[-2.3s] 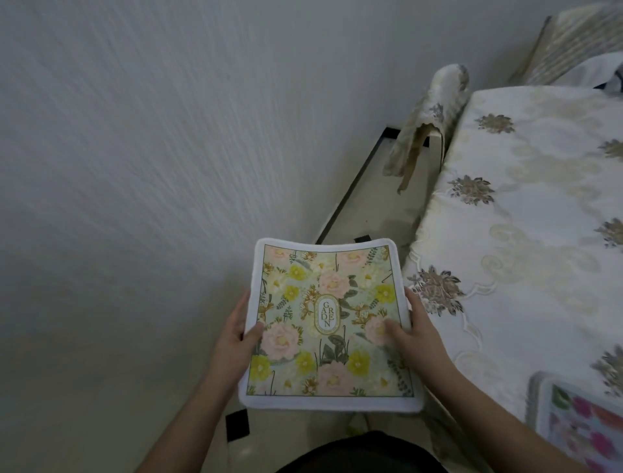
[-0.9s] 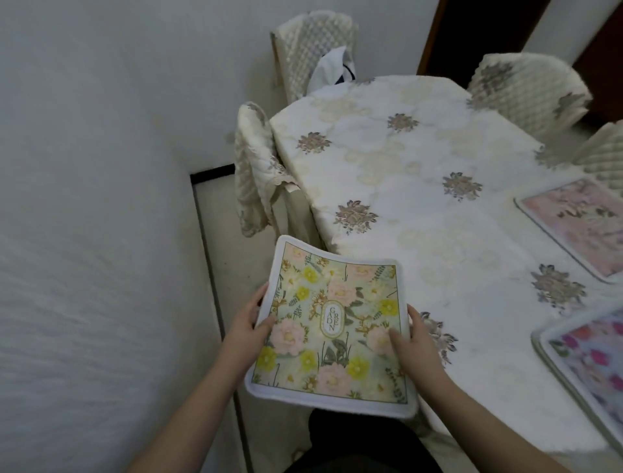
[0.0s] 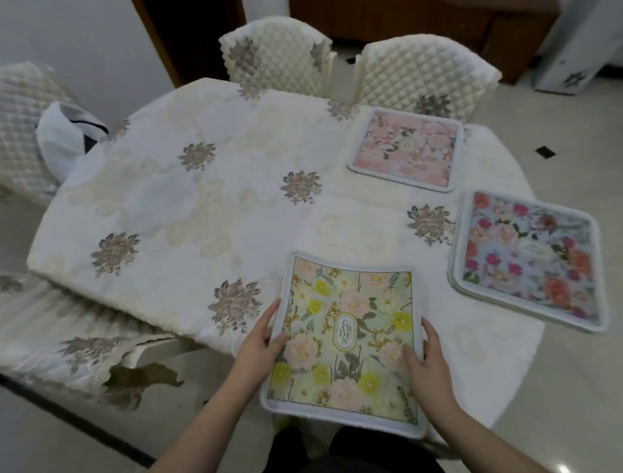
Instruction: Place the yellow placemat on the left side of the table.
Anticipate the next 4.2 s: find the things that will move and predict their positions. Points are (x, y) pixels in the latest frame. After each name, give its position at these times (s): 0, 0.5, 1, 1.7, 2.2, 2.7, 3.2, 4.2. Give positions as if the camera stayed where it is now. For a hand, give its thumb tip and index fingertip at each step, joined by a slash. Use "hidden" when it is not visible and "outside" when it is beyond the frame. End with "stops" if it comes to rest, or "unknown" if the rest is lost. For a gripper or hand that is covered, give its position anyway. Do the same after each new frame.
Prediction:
yellow floral placemat: (346, 332) (361, 324) (366, 321) stops
left hand: (287, 332)/(280, 299) (305, 306)/(308, 277) (301, 301)/(303, 283) (297, 299)/(302, 282) (342, 277)/(348, 258) (355, 277)/(360, 255) (333, 269)/(329, 243) (323, 331)/(329, 302)
right hand: (408, 343)/(421, 316) (421, 352)/(444, 332) (424, 343)/(447, 324) (420, 345)/(441, 329) (383, 294)/(390, 279) (361, 281)/(371, 263) (416, 299)/(434, 282) (386, 346)/(400, 323)

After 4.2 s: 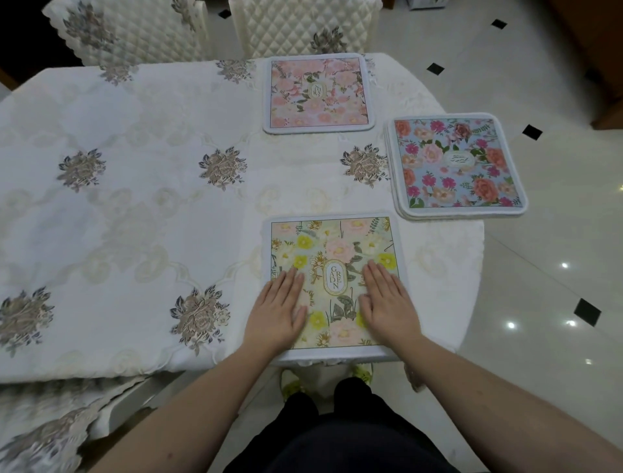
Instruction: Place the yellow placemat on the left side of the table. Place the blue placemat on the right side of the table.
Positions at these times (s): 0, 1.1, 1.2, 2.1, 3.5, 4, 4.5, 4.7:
left hand: (302, 306)/(297, 275) (287, 338)/(288, 305) (279, 337)/(280, 305) (331, 315)/(329, 296) (527, 286)/(528, 262) (582, 274)/(579, 252) (622, 224)/(607, 202) (603, 220)/(589, 200)
right hand: (364, 294)/(370, 269) (364, 326)/(370, 300) (376, 326)/(382, 301) (427, 336)/(422, 316) (585, 327)/(587, 305) outside outside outside

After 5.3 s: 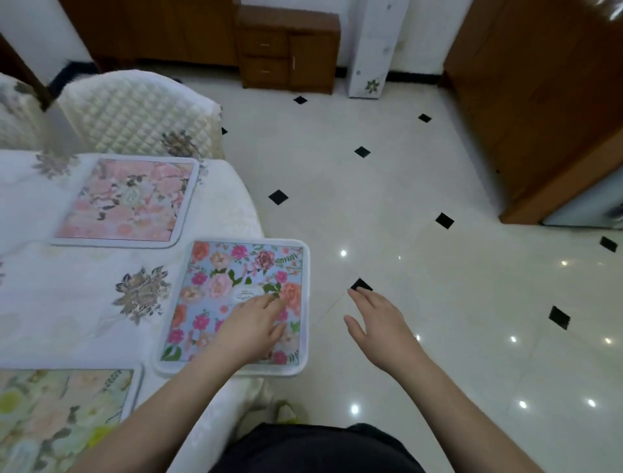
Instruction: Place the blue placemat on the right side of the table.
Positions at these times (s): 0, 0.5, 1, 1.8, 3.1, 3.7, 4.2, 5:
blue floral placemat: (243, 295) (243, 295) (243, 295) (250, 294) (277, 248) (317, 160) (309, 124) (308, 68)
left hand: (287, 316)/(287, 292) (263, 314)/(255, 307) (266, 331)/(253, 335) (253, 337)/(222, 341) (249, 294)/(227, 288) (277, 172)/(264, 158) (267, 133)/(257, 123) (272, 70)/(265, 63)
right hand: (347, 311)/(351, 284) (265, 266)/(258, 247) (263, 262)/(247, 246) (257, 246)/(245, 228) (301, 200)/(291, 197) (350, 138)/(343, 130) (345, 107)/(340, 100) (339, 56)/(336, 53)

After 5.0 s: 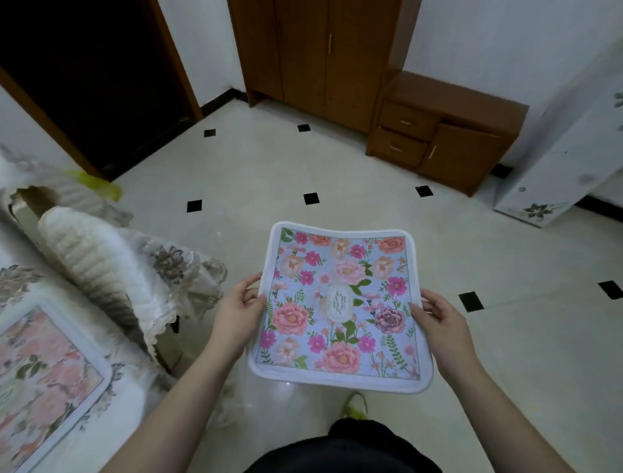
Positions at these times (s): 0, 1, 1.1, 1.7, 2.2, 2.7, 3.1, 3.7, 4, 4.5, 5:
blue floral placemat: (339, 303) (246, 169) (237, 161) (201, 126) (158, 119) (75, 113) (35, 111) outside outside outside outside
left hand: (264, 295)/(265, 274) (187, 181)/(182, 169) (176, 173)/(171, 159) (148, 137)/(142, 131) (107, 128)/(97, 122) (20, 128)/(7, 123) outside outside outside outside outside
right hand: (410, 305)/(412, 291) (294, 145)/(292, 139) (283, 139)/(281, 134) (236, 104)/(234, 103) (189, 98)/(185, 96) (107, 88)/(100, 85) (66, 87)/(57, 82) (23, 62)/(18, 61) (10, 64)/(3, 63) outside outside

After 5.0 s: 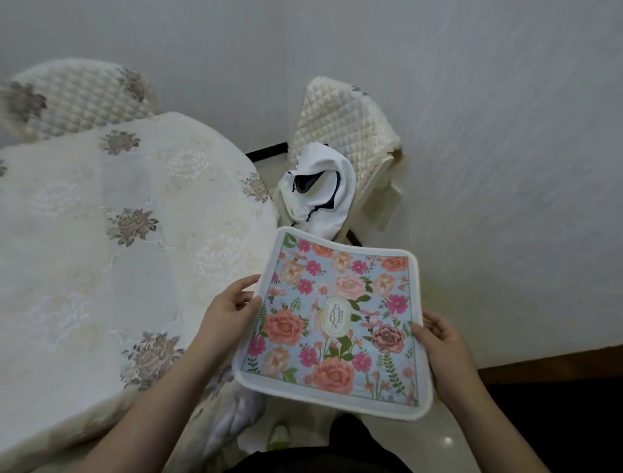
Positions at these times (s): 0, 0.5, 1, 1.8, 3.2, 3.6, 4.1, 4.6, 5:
blue floral placemat: (336, 317) (292, 279) (184, 306) (91, 321) (100, 320) stops
left hand: (258, 294)/(261, 276) (213, 285)/(208, 270) (83, 350)/(75, 332) outside (67, 281)/(63, 271) (68, 284)/(58, 271) (43, 330)/(23, 319) (41, 365)/(9, 365) (83, 333)/(54, 345)
right hand: (409, 323)/(411, 312) (351, 259)/(349, 251) (248, 264)/(244, 258) (157, 288)/(156, 284) (80, 290)/(70, 267) (84, 285)/(88, 261) (131, 266)/(129, 249) (125, 267)/(128, 252) (76, 326)/(54, 320)

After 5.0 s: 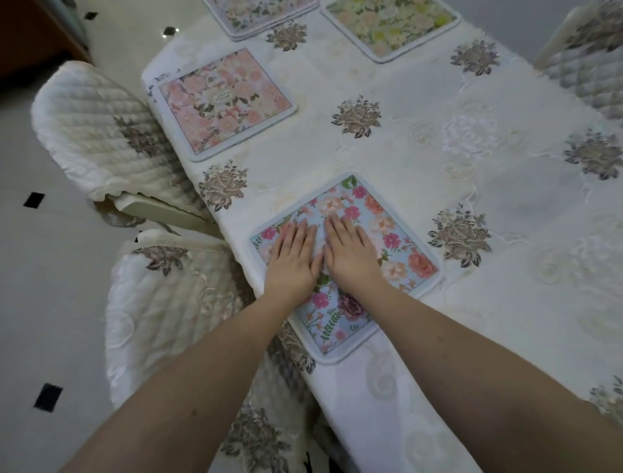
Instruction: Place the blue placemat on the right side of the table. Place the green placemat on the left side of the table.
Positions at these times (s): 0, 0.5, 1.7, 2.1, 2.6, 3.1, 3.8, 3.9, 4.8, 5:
left hand: (319, 252)/(308, 228) (296, 284)/(283, 267) (289, 302)/(264, 269) (264, 293)/(245, 273) (200, 405)/(172, 336) outside outside outside outside outside
right hand: (325, 242)/(329, 217) (313, 315)/(310, 286) (424, 279)/(432, 253) (421, 282)/(424, 263) (346, 336)/(349, 301) outside/(143, 445) outside outside outside outside

